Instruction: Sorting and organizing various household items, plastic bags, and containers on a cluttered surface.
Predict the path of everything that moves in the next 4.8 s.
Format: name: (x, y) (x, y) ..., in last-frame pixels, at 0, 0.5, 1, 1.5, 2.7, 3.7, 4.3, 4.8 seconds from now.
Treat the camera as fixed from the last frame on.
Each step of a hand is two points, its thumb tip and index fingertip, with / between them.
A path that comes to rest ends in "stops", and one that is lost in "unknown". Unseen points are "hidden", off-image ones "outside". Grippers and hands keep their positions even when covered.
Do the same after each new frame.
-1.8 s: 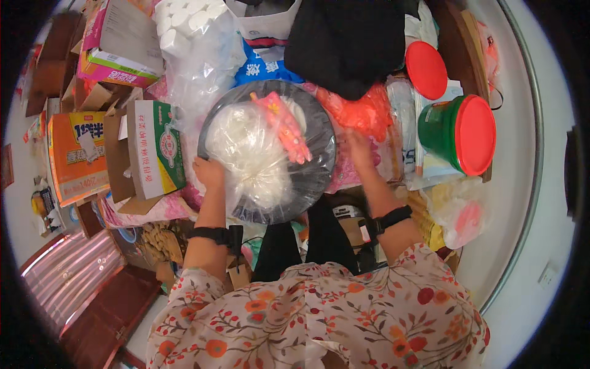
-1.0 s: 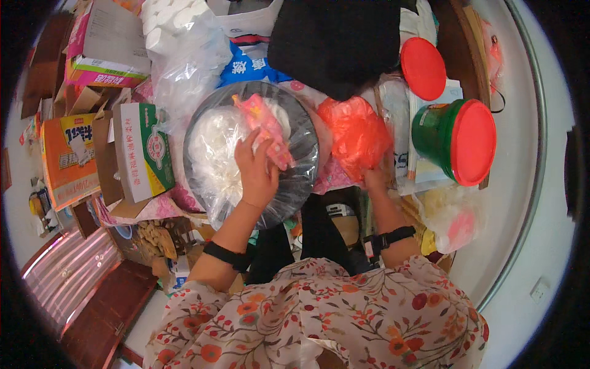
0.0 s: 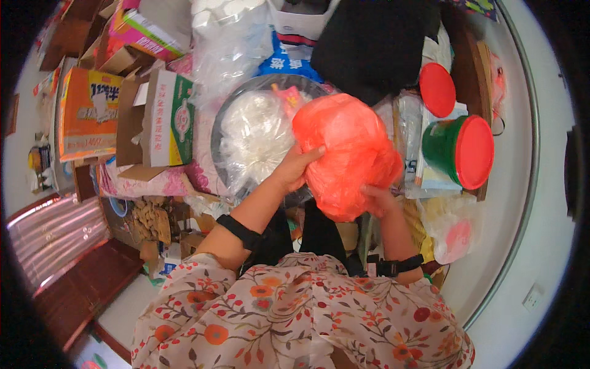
orange plastic bag: (347, 155) (301, 180) (286, 164) (302, 160) (407, 141) (456, 148) (448, 142) (448, 142)
green bucket with red lid: (458, 151) (458, 151) (458, 151) (458, 151) (452, 148) (481, 215) (465, 199) (457, 190)
left hand: (325, 146)/(325, 131) (289, 166)/(294, 148) (273, 166)/(271, 141) (280, 152)/(288, 142) (398, 146)/(397, 124) (448, 155)/(448, 145) (414, 95)/(401, 93) (419, 85)/(413, 79)
right hand: (363, 185)/(356, 166) (326, 181)/(327, 163) (309, 165)/(318, 151) (329, 176)/(351, 141) (472, 167)/(469, 166) (507, 237)/(500, 223) (488, 221)/(485, 209) (479, 211)/(475, 203)

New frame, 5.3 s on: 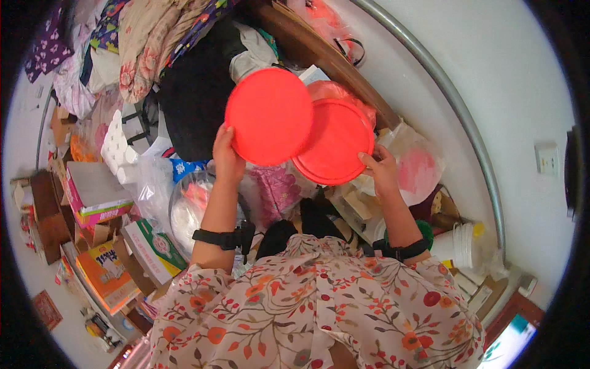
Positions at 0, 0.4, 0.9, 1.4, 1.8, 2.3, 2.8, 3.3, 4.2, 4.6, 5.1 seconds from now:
green bucket with red lid: (335, 143) (341, 194) (339, 236) (365, 265) (378, 293) (390, 303) (423, 294) (434, 260) (412, 243) (409, 249) (425, 245)
round red lid: (269, 116) (308, 187) (334, 234) (367, 266) (379, 297) (392, 308) (425, 298) (442, 263) (417, 244) (414, 250) (432, 246)
left hand: (231, 125)/(236, 114) (272, 150)/(279, 146) (312, 193)/(313, 186) (358, 222)/(358, 213) (375, 258)/(374, 246) (392, 282)/(388, 264) (423, 281)/(418, 266) (436, 243)/(433, 233) (404, 235)/(404, 224) (398, 241)/(403, 224) (426, 234)/(419, 217)
right hand: (362, 151)/(367, 143) (354, 199)/(361, 188) (370, 245)/(366, 236) (387, 273)/(382, 264) (391, 299)/(389, 289) (404, 306)/(397, 298) (430, 307)/(425, 298) (443, 281)/(437, 275) (418, 262)/(412, 258) (407, 267)/(406, 265) (424, 268)/(421, 262)

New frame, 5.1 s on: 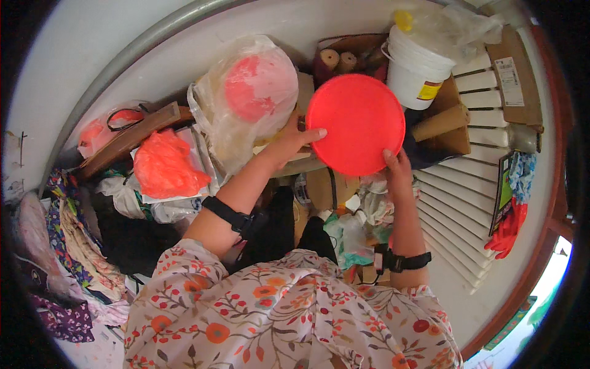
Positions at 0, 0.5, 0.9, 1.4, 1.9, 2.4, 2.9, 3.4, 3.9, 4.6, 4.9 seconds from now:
green bucket with red lid: (355, 126) (318, 83) (251, 78) (236, 72) (230, 73) (233, 80) stops
round red lid: (356, 125) (317, 77) (244, 64) (228, 56) (223, 60) (225, 73) stops
open green bucket: hidden hidden (270, 110) (253, 99) (256, 103) (256, 92) stops
round white lid: (340, 138) (340, 138) (340, 138) (340, 138) (340, 138) (340, 138) (340, 138) (338, 135) (343, 155) (342, 161) (343, 139)
left hand: (324, 128)/(312, 113) (273, 93)/(275, 85) (213, 87)/(226, 85) (200, 76)/(214, 79) (191, 82)/(203, 82) (179, 94)/(203, 94) (280, 155)/(282, 156) (319, 150)/(308, 138) (316, 169)/(308, 163) (312, 161)/(308, 150) (315, 148)/(309, 139)
right hand: (387, 148)/(388, 135) (393, 121)/(375, 102) (312, 93)/(306, 80) (287, 117)/(285, 115) (249, 126)/(249, 117) (306, 126)/(302, 121) (370, 152)/(375, 149) (363, 150)/(366, 146) (366, 175)/(372, 165) (365, 179)/(374, 165) (367, 157)/(375, 146)

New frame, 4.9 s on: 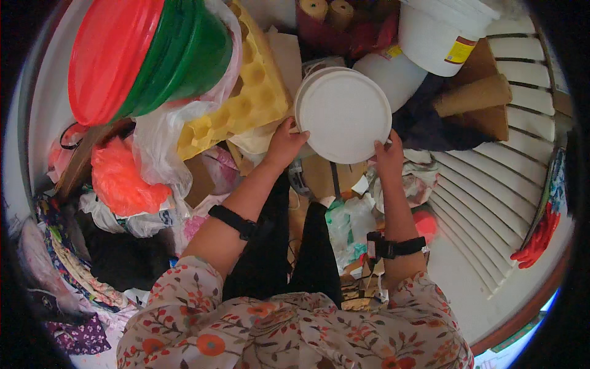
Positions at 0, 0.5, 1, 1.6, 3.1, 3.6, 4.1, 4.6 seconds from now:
green bucket with red lid: (143, 57) (143, 57) (143, 57) (137, 46) (207, 103) (187, 320) (113, 283) (86, 204)
round red lid: (112, 55) (112, 55) (112, 55) (104, 45) (165, 92) (178, 358) (108, 304) (76, 218)
open green bucket: (192, 57) (192, 57) (192, 57) (183, 83) (211, 134) (187, 289) (141, 280) (116, 220)
translucent bag with red lids: (169, 131) (169, 131) (169, 131) (154, 111) (148, 172) (159, 309) (120, 299) (92, 253)
left hand: (307, 132)/(299, 120) (313, 128)/(305, 114) (292, 135)/(292, 127) (182, 103)/(192, 102) (212, 150)/(232, 144) (205, 268)/(206, 257) (140, 266)/(142, 258) (111, 226)/(118, 218)
right hand: (378, 140)/(388, 125) (379, 122)/(387, 112) (379, 127)/(381, 125) (184, 14)/(230, 13) (321, 68)/(310, 47) outside/(223, 305) (112, 313)/(113, 269) (78, 215)/(90, 189)

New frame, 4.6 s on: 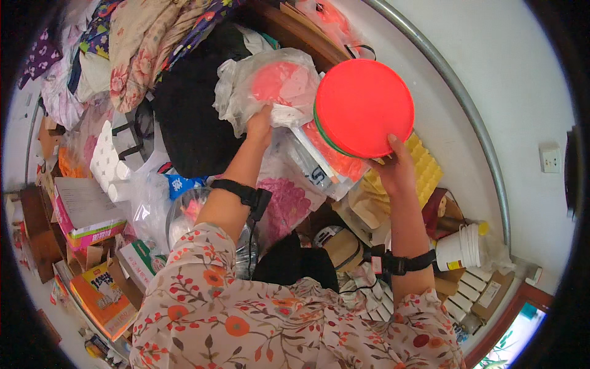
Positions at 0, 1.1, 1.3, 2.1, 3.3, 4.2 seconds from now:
green bucket with red lid: (361, 112) (314, 96) (315, 92) (315, 83) (321, 99) (321, 99)
round red lid: (365, 108) (308, 90) (311, 87) (319, 71) (318, 87) (318, 87)
open green bucket: (321, 131) (347, 111) (348, 113) (309, 114) (332, 115) (332, 115)
translucent bag with red lids: (269, 89) (271, 72) (271, 72) (271, 72) (271, 72) hidden
left hand: (268, 99)/(270, 103) (281, 111)/(281, 105) (266, 100)/(277, 96) (283, 72)/(282, 73) (343, 187)/(340, 197) (365, 183)/(360, 180)
right hand: (393, 135)/(385, 130) (341, 121)/(344, 119) (353, 113)/(354, 108) (333, 94)/(325, 99) (418, 196)/(429, 198) (417, 199)/(413, 196)

